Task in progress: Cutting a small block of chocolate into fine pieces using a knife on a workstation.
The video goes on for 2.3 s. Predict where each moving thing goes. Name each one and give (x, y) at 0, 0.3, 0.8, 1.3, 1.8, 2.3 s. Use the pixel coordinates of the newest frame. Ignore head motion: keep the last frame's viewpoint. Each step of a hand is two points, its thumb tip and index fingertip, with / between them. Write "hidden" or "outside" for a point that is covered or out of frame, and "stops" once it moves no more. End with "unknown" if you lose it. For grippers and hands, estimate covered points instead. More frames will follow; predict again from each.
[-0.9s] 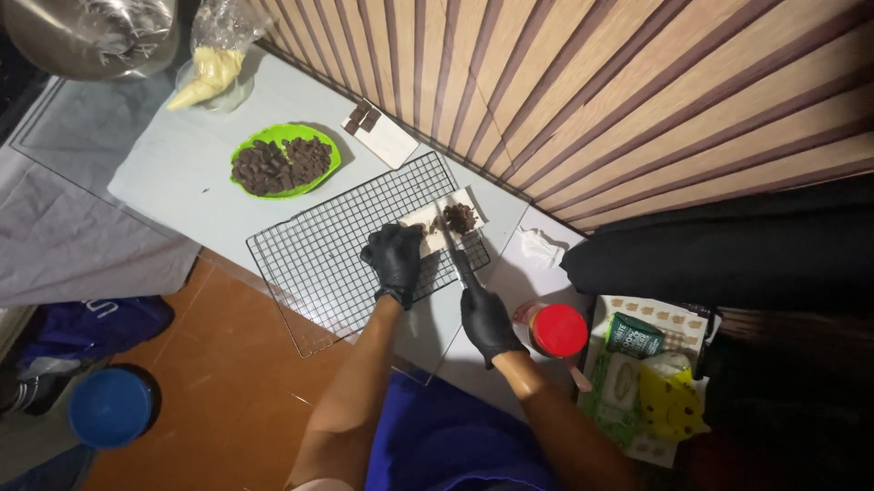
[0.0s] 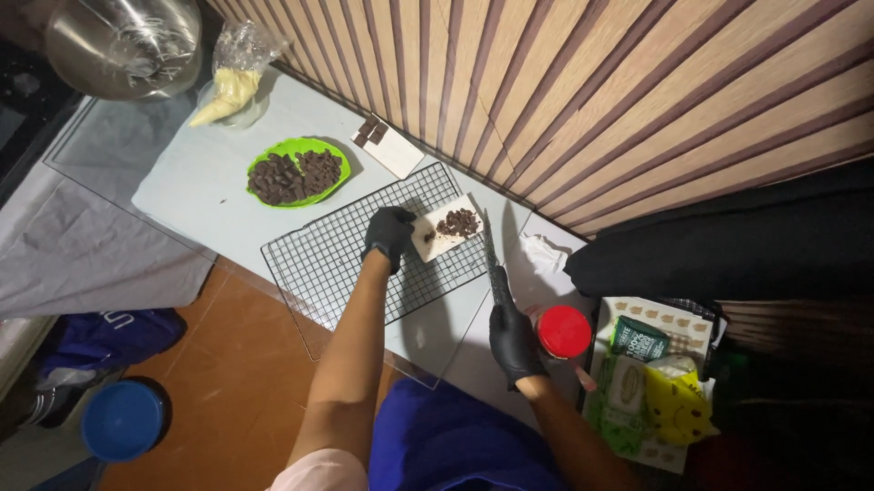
black-handled knife: (494, 269) (498, 267) (493, 266) (461, 265) (348, 198) (340, 175)
white card with chopped chocolate: (448, 226) (434, 229) (341, 219) (262, 178) (268, 166) (283, 162)
left hand: (413, 227)/(415, 218) (401, 229)/(403, 220) (308, 228)/(305, 218) (218, 184)/(222, 174) (227, 159)/(234, 151) (254, 161)/(244, 144)
right hand: (493, 304)/(494, 284) (501, 309)/(502, 292) (489, 310)/(495, 300) (462, 304)/(469, 262) (364, 237)/(351, 201) (352, 211)/(338, 181)

